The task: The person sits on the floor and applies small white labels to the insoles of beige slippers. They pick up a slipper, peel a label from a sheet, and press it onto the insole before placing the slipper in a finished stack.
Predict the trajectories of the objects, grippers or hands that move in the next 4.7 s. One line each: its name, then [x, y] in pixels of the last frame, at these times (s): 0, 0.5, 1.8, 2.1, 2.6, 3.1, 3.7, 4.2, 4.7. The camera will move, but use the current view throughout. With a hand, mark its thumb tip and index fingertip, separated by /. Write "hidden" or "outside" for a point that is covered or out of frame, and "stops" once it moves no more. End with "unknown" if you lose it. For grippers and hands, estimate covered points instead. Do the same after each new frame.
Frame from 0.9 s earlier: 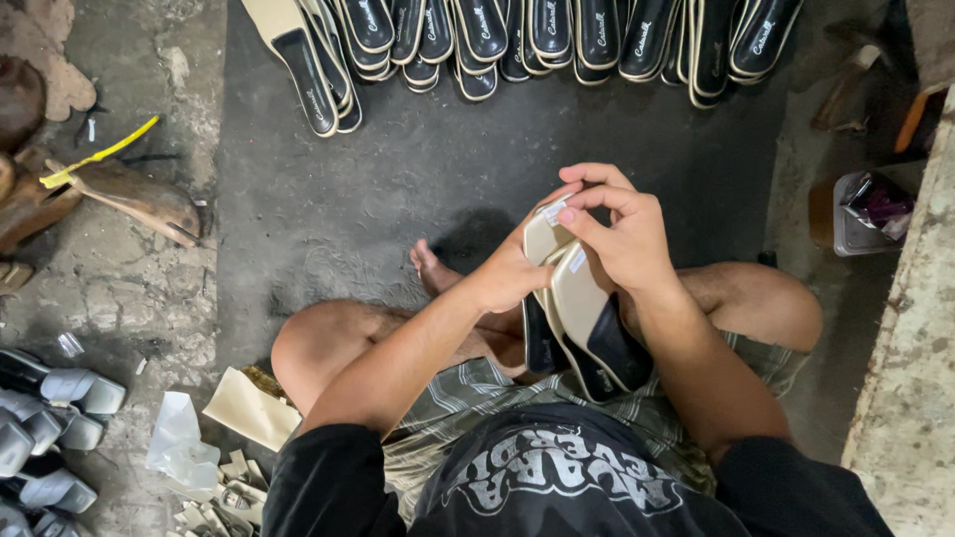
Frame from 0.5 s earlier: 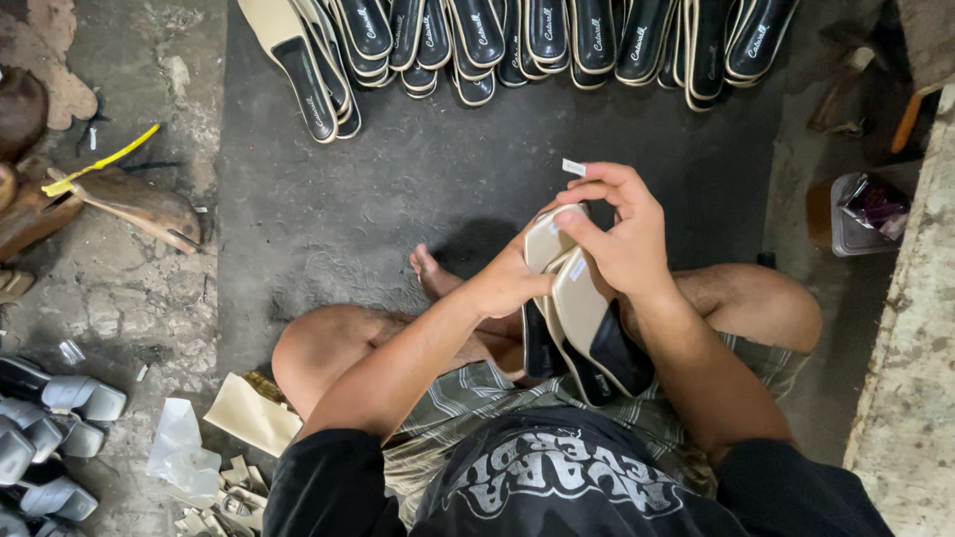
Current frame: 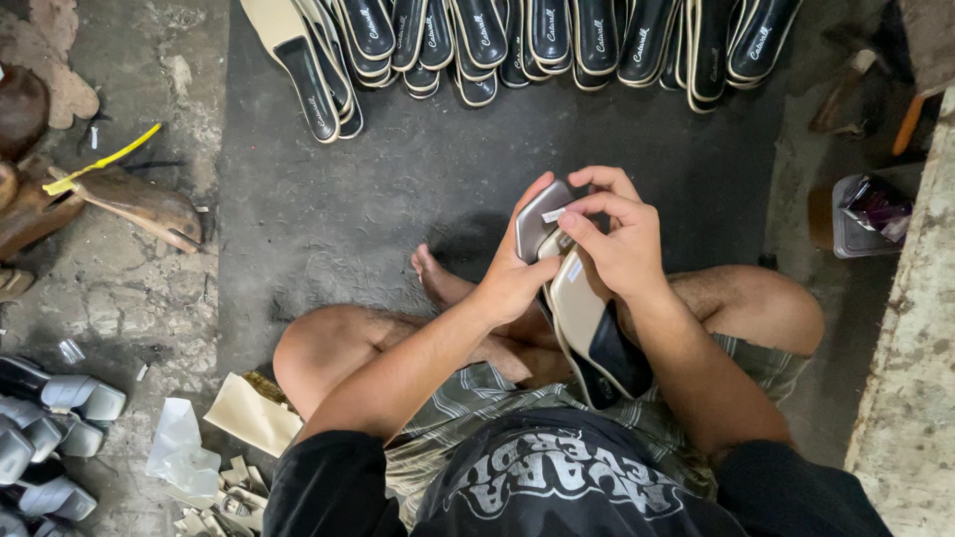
stack of beige and black insoles: [579, 301] [584, 308] [564, 314] [487, 234] [227, 105] [222, 78] [234, 94] stops
left hand: [564, 262]/[549, 180] [581, 267]/[569, 195] [569, 348]/[525, 280] [497, 276]/[443, 222] [217, 96]/[162, 107] [275, 125]/[226, 105] [383, 160]/[382, 161] [384, 155]/[379, 158] [208, 279]/[150, 283]
right hand: [564, 219]/[567, 210] [569, 214]/[572, 190] [582, 303]/[621, 254] [494, 337]/[517, 263] [538, 306]/[536, 273] [330, 418]/[304, 362] outside outside [531, 299]/[533, 281]

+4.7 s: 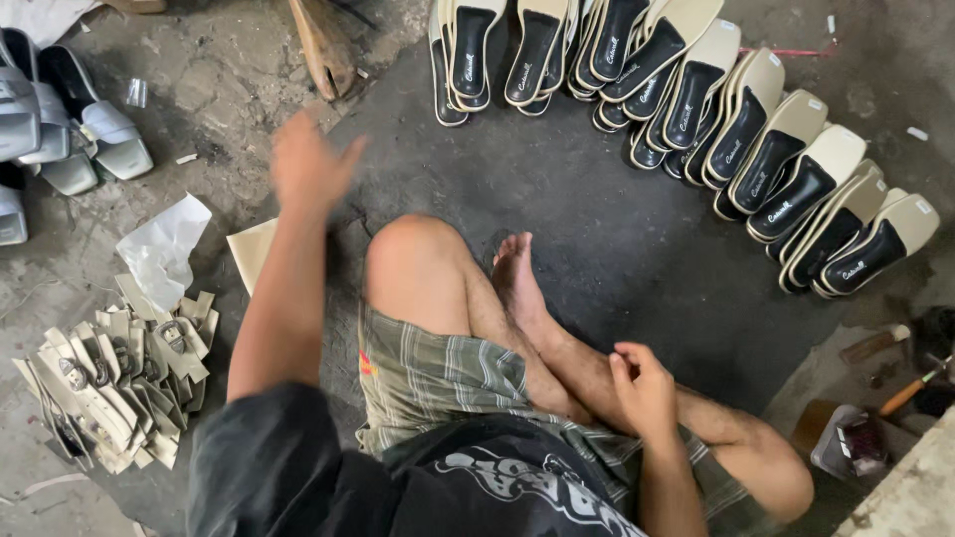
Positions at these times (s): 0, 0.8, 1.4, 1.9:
folded beige paper sheets: [255, 254] [291, 178] [692, 247] [746, 290]
left hand: [360, 148]/[310, 113] [323, 210]/[257, 156] [659, 269]/[740, 235] [711, 340]/[791, 286]
right hand: [611, 351]/[618, 339] [588, 327]/[591, 315] [592, 335]/[594, 325] [583, 335]/[588, 316]

